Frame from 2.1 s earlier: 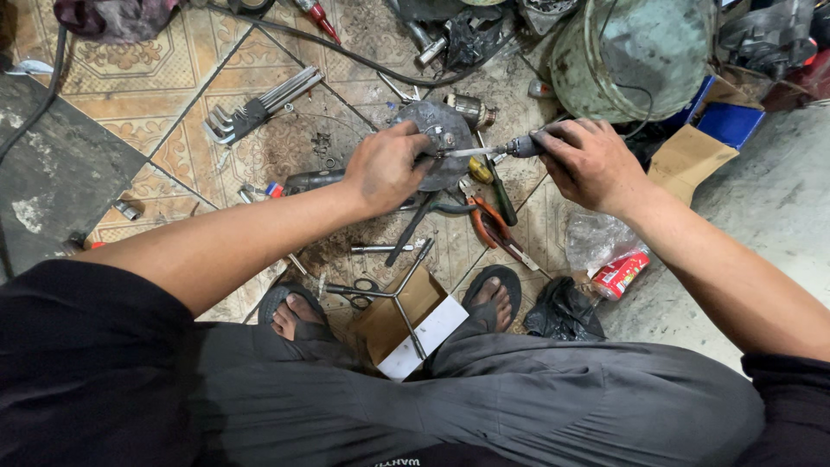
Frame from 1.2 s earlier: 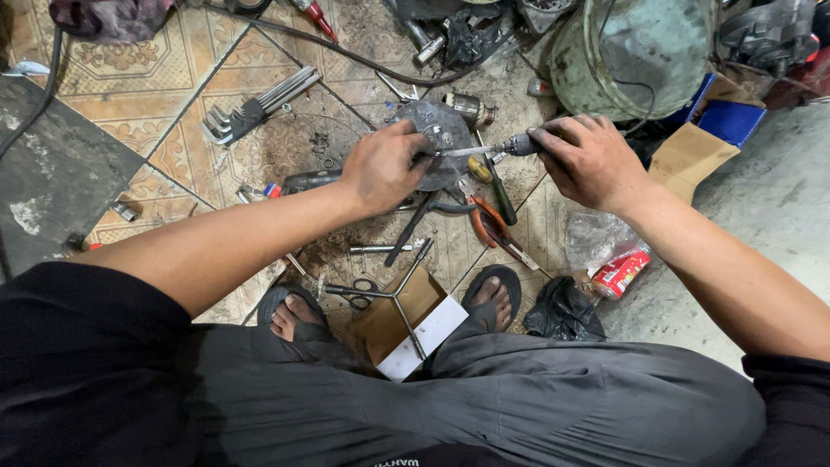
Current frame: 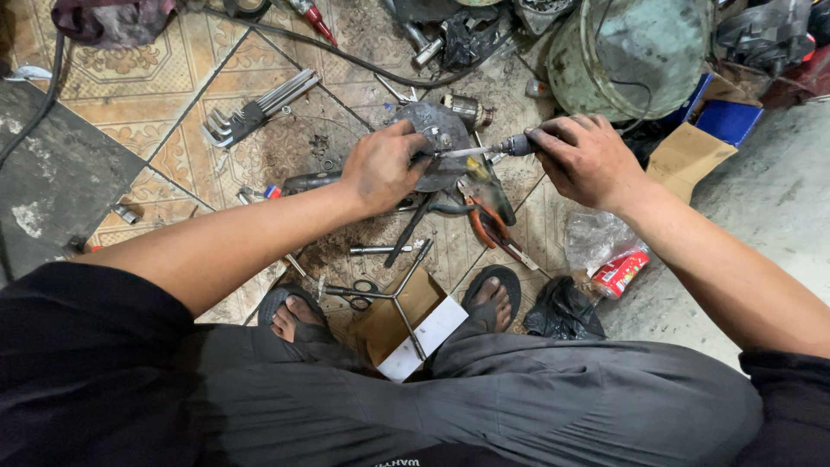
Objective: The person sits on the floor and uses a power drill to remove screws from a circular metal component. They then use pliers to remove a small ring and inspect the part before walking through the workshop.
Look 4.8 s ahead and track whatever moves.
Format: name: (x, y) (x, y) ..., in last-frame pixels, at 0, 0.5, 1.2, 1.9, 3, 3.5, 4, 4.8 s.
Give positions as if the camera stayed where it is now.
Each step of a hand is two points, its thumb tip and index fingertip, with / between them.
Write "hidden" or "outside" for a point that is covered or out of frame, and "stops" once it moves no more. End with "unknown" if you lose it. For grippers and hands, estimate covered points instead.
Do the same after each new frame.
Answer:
soldering iron: (521, 145) (524, 145) (525, 143) (549, 121) (529, 137) (533, 139) (538, 146) (538, 146)
left hand: (426, 163)/(425, 152) (426, 163)/(427, 150) (426, 160)/(431, 146) (383, 146)/(383, 130) (89, 211)/(37, 180) (277, 160)/(269, 131) (300, 105)/(287, 103) (194, 145)/(182, 148)
right hand: (543, 160)/(530, 134) (548, 161)/(532, 134) (549, 160)/(535, 133) (570, 143)/(568, 109) (530, 147)/(543, 117) (536, 126)/(546, 86) (567, 151)/(569, 128) (427, 264)/(420, 250)

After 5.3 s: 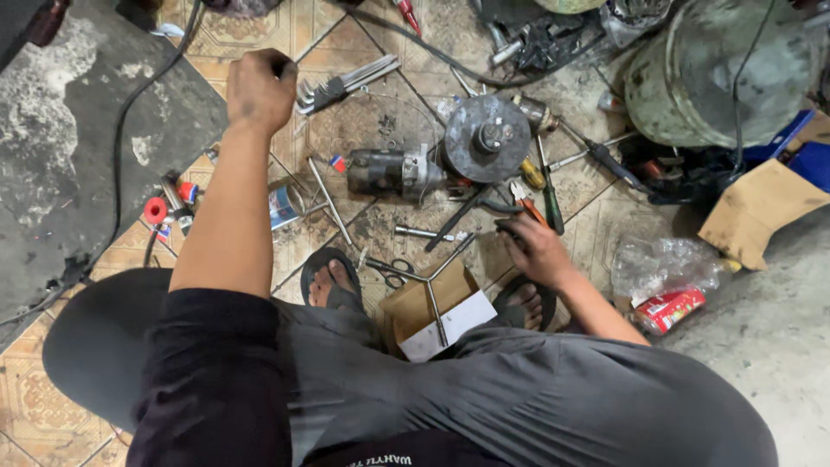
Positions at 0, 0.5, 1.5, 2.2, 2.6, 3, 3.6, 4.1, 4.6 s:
metal disc with cylindrical solenoid: (488, 137) (488, 137) (488, 137) (488, 137) (488, 137) (488, 137) (488, 137) (487, 139) (330, 82)
left hand: (291, 65)/(288, 66) (337, 77)/(334, 73) (213, 203)/(201, 204) (222, 427)/(218, 439) (210, 417)/(204, 433) (125, 275)/(110, 287) (397, 165)/(388, 118) (494, 163)/(474, 119) (331, 107)/(243, 64)
right hand: (504, 238)/(501, 224) (588, 116)/(587, 92) (591, 205)/(592, 186) (575, 158)/(572, 141) (647, 192)/(650, 180) (584, 243)/(583, 230) (506, 230)/(510, 208) (521, 247)/(525, 228) (566, 227)/(570, 214)

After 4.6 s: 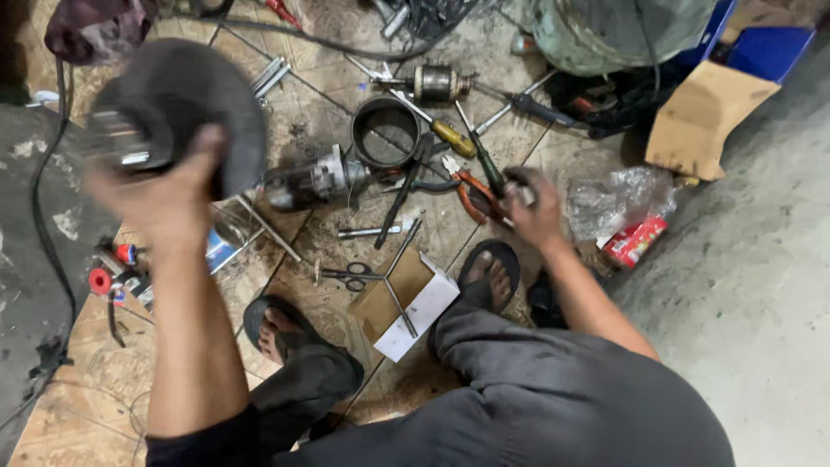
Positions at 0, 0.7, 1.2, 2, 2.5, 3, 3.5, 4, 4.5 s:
metal disc with cylindrical solenoid: (175, 119) (132, 209) (182, 234) (174, 195) (101, 180) outside outside outside outside
hex key set: (270, 78) (270, 78) (270, 78) (270, 78) (270, 78) (270, 78) (231, 102) (244, 116) (284, 91)
left hand: (209, 136)/(96, 118) (135, 200)/(101, 183) (162, 213)/(128, 193) (183, 180)/(112, 167) (123, 162)/(58, 152) outside outside outside outside
right hand: (510, 185)/(511, 171) (645, 214)/(648, 202) (670, 228)/(673, 221) (549, 292)/(561, 293) (596, 229)/(611, 225) (403, 32)/outside (208, 123)/(210, 100) (265, 116)/(251, 97) (341, 190)/(340, 157)

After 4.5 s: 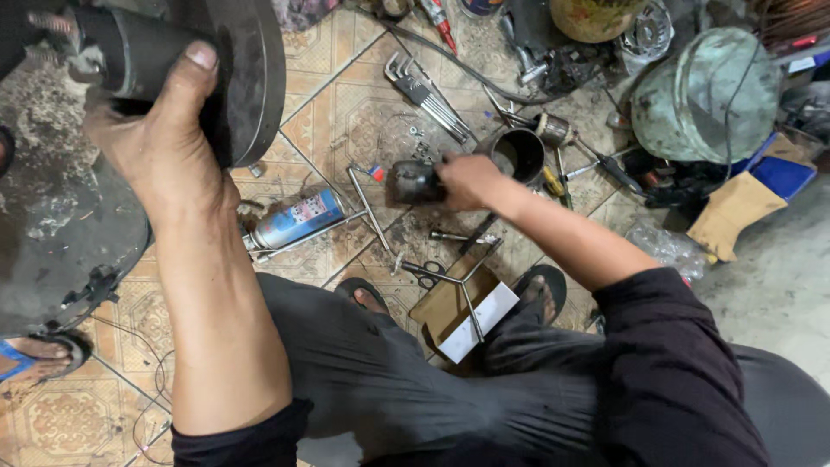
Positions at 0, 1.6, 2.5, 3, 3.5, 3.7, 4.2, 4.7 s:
metal disc with cylindrical solenoid: (188, 67) (321, 121) (342, 123) (331, 73) (338, 74) (346, 78) (345, 67) (349, 91)
starter motor housing: (425, 183) (382, 196) stops
small white cardboard box: (464, 313) (464, 313) (468, 255) (459, 316) stops
hollow black metal cylinder: (517, 156) (503, 166) (481, 173) (481, 173) (476, 172) (475, 171) (473, 207) (475, 210)
left hand: (200, 54)/(127, 24) (299, 68)/(258, 51) (330, 68)/(304, 70) (346, 66)/(278, 22) (359, 69)/(313, 40) (361, 73)/(310, 38) (364, 67)/(300, 28) (367, 86)/(318, 49)
right hand: (440, 198)/(444, 169) (479, 192)/(479, 175) (502, 283)/(487, 240) (473, 280)/(474, 271) (474, 206)/(491, 176) (469, 203)/(486, 180) (472, 234)/(485, 207) (654, 143)/(677, 135)

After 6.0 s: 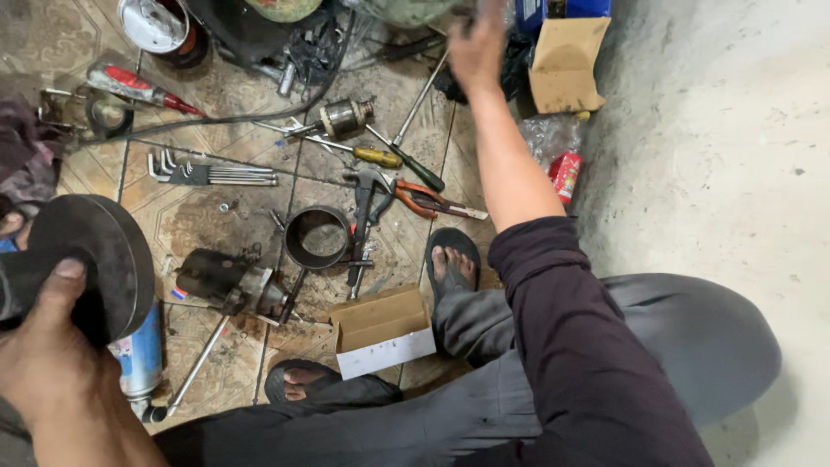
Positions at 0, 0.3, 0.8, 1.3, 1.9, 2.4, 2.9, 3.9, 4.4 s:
metal disc with cylindrical solenoid: (71, 270) (84, 274) (113, 257) (135, 245) (320, 215) hidden hidden (315, 220) (310, 223)
left hand: (82, 271)/(47, 246) (93, 267)/(66, 254) (124, 254)/(93, 247) (149, 239)/(109, 234) (343, 218)/(300, 196) (321, 197)/(296, 186) (282, 144)/(260, 137) (333, 242)/(291, 204) (332, 229)/(290, 203)
right hand: (454, 5)/outside (495, 48)/(495, 41) (484, 46)/(492, 44) outside (310, 37)/(307, 15) (312, 159)/(302, 136) (283, 211)/(264, 194) (358, 245)/(338, 197) (341, 243)/(316, 197)

